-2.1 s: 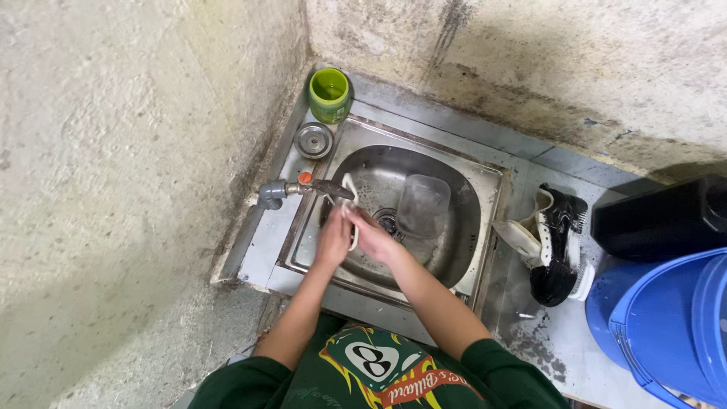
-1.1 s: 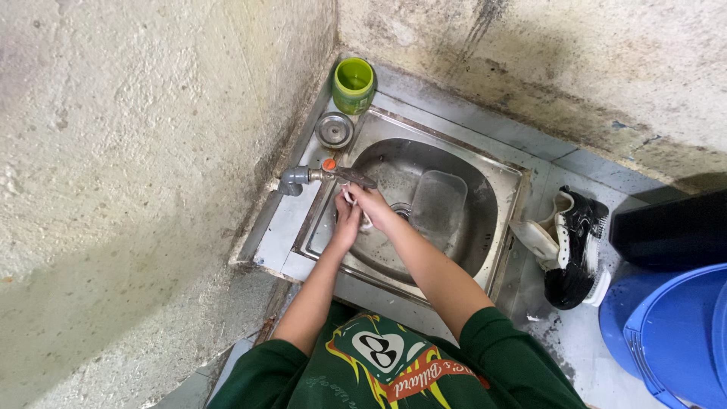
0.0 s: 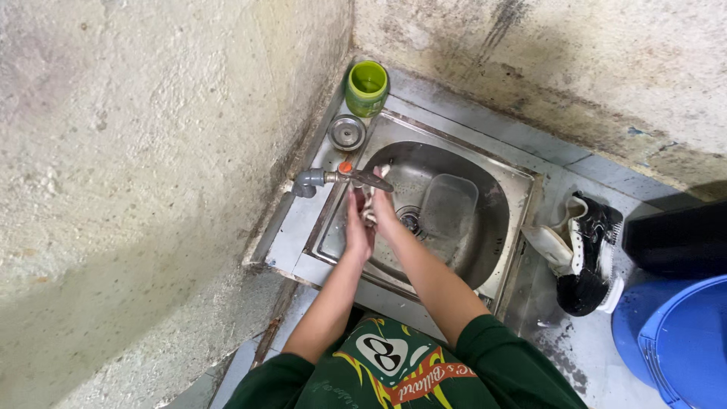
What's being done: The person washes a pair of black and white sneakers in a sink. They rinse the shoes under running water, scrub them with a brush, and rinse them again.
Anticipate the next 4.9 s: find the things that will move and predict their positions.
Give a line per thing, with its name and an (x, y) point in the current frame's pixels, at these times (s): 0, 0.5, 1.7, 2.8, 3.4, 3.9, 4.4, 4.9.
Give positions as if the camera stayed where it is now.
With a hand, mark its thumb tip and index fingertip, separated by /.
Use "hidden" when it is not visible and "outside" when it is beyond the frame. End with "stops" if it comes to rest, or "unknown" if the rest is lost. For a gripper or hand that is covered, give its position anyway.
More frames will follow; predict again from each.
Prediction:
white shoelaces: (370, 204) (359, 201) (371, 212) (359, 214) (389, 210) (373, 212) (376, 214) (379, 216)
clear plastic container: (449, 206) (449, 206) (449, 206) (406, 209) (401, 223) (371, 207) (382, 194) (385, 198)
left hand: (349, 195)/(352, 188) (357, 183)/(355, 174) (367, 191)/(360, 184) (354, 198)/(357, 197) (394, 203)/(386, 193) (352, 218)/(324, 204) (358, 212)/(350, 200) (364, 207)/(358, 203)
right hand: (378, 176)/(361, 185) (389, 196)/(401, 180) (378, 194)/(367, 193) (423, 232)/(431, 200) (417, 230)/(416, 225) (400, 229)/(395, 225) (355, 223)/(350, 207) (373, 208)/(365, 192)

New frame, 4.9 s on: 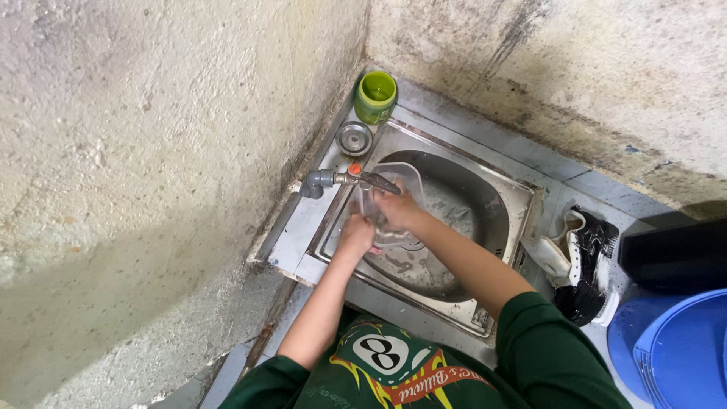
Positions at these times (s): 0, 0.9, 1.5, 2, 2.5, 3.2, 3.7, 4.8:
white shoelaces: (383, 222) (379, 224) (376, 226) hidden hidden (385, 216) (385, 238) (384, 224)
left hand: (370, 212)/(363, 208) (366, 209)/(347, 189) (364, 219)/(348, 196) (371, 224)/(361, 208) (371, 224)/(359, 206) (365, 227)/(354, 208) (367, 229)/(355, 211) (360, 227)/(345, 209)
right hand: (377, 214)/(370, 198) (372, 203)/(371, 196) (377, 238)/(368, 207) (378, 215)/(384, 220) (386, 231)/(388, 212) (388, 203)/(380, 174) (379, 224)/(375, 217) (402, 182)/(395, 174)

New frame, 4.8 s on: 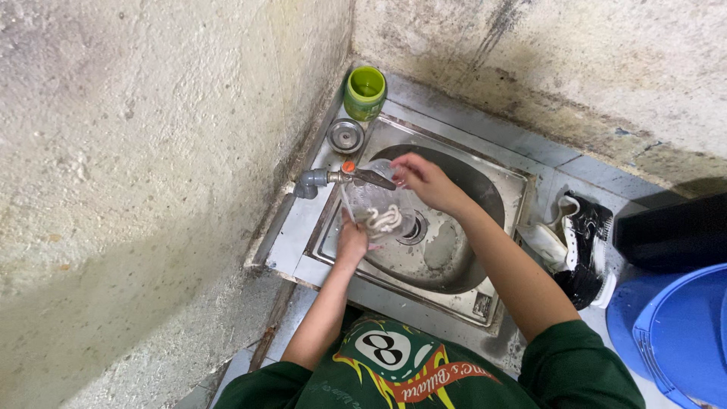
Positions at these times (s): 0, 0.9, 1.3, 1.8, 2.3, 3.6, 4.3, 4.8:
white shoelaces: (383, 219) (373, 229) (379, 228) (386, 233) (386, 233) (377, 235) (376, 234) (368, 240)
clear plastic container: (376, 203) (379, 201) (385, 199) (381, 206) (382, 210) (373, 215) (382, 217) (373, 225)
left hand: (359, 224)/(343, 207) (362, 222)/(341, 203) (368, 218)/(353, 202) (368, 225)/(359, 210) (370, 229)/(365, 215) (352, 230)/(357, 225) (372, 208)/(378, 201) (469, 249)/(473, 245)
right hand: (399, 177)/(392, 169) (377, 224)/(380, 221) (376, 229)/(382, 217) (383, 223)/(377, 204) (364, 162)/(351, 153) (398, 167)/(418, 146) (380, 235)/(390, 220) (525, 284)/(528, 274)

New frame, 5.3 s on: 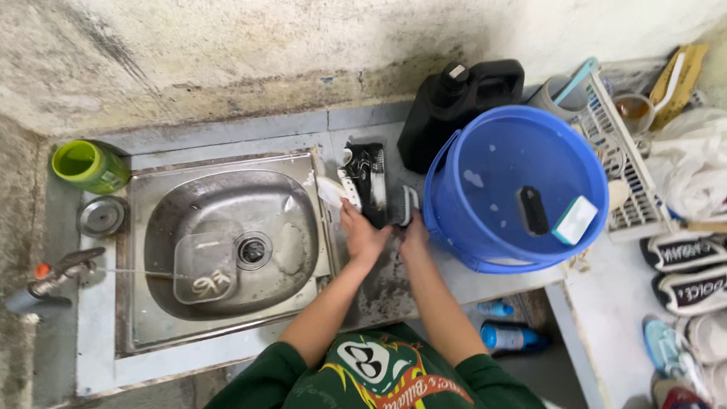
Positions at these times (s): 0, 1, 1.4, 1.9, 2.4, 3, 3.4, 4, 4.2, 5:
black and white sneaker: (367, 185) (365, 214) (361, 216) (365, 214) (361, 221) (371, 217) (375, 227) (404, 217) stops
white scrub brush: (407, 206) (369, 197) (379, 186) (350, 213) (376, 184) (375, 145) stops
blue plastic bucket: (520, 190) (520, 190) (520, 190) (520, 190) (520, 190) (520, 190) (520, 190) (473, 193) (483, 192) (533, 195)
black scrub brush: (533, 210) (533, 210) (533, 210) (533, 210) (533, 210) (533, 210) (533, 210) (533, 210) (533, 210) (412, 203)
left hand: (391, 227)/(341, 199) (356, 257)/(342, 220) (352, 257)/(335, 222) (353, 262)/(336, 229) (353, 262)/(336, 229) (352, 251)/(338, 219) (404, 234)/(398, 209) (482, 230)/(457, 214) (541, 231)/(530, 200) (409, 214)/(401, 205)
right hand: (417, 205)/(409, 207) (368, 213)/(381, 197) (364, 214)/(371, 188) (360, 221)/(362, 200) (365, 201)/(376, 178) (344, 186)/(344, 165) (572, 279)/(590, 283) (574, 230)/(592, 209) (601, 244)/(596, 221) (629, 250)/(617, 236)

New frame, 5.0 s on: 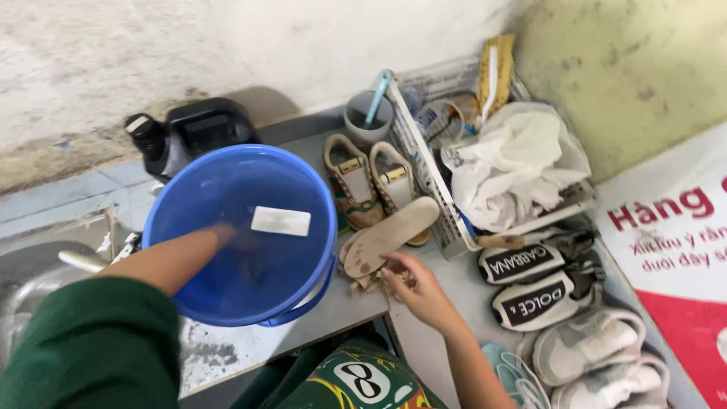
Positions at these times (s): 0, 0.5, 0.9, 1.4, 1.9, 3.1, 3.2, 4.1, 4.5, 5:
black and white sneaker: (125, 248) (125, 248) (125, 248) (125, 248) (125, 248) (125, 248) (125, 248) (150, 283) stops
black scrub brush: (242, 239) (212, 272) stops
white plastic bag: (517, 165) (517, 165) (517, 165) (507, 167) (504, 67) (524, 92) stops
wooden-handled brush: (502, 241) (502, 241) (502, 241) (502, 241) (502, 241) (309, 219) (232, 256) (195, 249) (167, 276) (184, 258)
left hand: (239, 251)/(235, 241) (289, 190)/(290, 173) (357, 206)/(359, 185) (420, 193)/(422, 172) (454, 185)/(458, 168) (250, 165)/(287, 163) (171, 222)/(198, 201) (111, 335)/(98, 318) (100, 339)/(84, 325) (101, 338)/(86, 325)
right hand: (388, 277)/(383, 260) (490, 247)/(503, 230) (481, 240)/(495, 232) (490, 215)/(491, 179) (508, 122)/(541, 79) (303, 216)/(273, 243) (209, 273)/(193, 284) (162, 274)/(186, 283) (142, 292)/(166, 304) (145, 290)/(174, 292)

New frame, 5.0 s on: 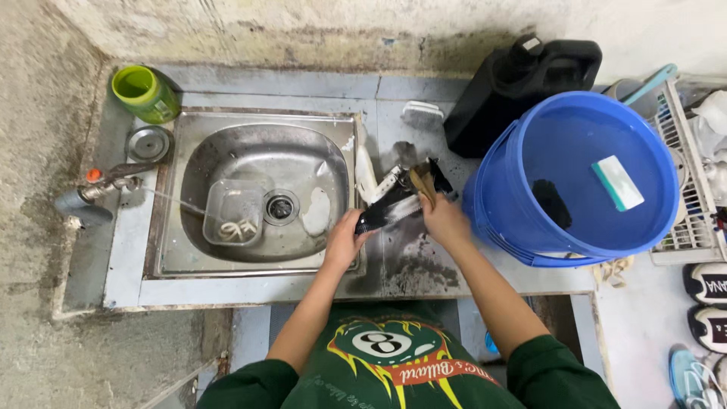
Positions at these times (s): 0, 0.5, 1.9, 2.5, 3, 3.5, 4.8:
black and white sneaker: (398, 199) (405, 197) (400, 196) (387, 200) stops
wooden-handled brush: (423, 185) (384, 214) (426, 199) (447, 198) (387, 213) (427, 196) (397, 209)
left hand: (373, 232)/(364, 217) (374, 231)/(362, 212) (374, 227)/(363, 209) (355, 232)/(345, 217) (355, 235)/(344, 216) (355, 232)/(347, 217) (364, 206)/(347, 192)
right hand: (413, 203)/(422, 213) (397, 225)/(406, 228) (412, 218)/(413, 235) (428, 220)/(428, 230) (405, 227)/(409, 228) (412, 214)/(418, 224) (406, 217)/(420, 223)

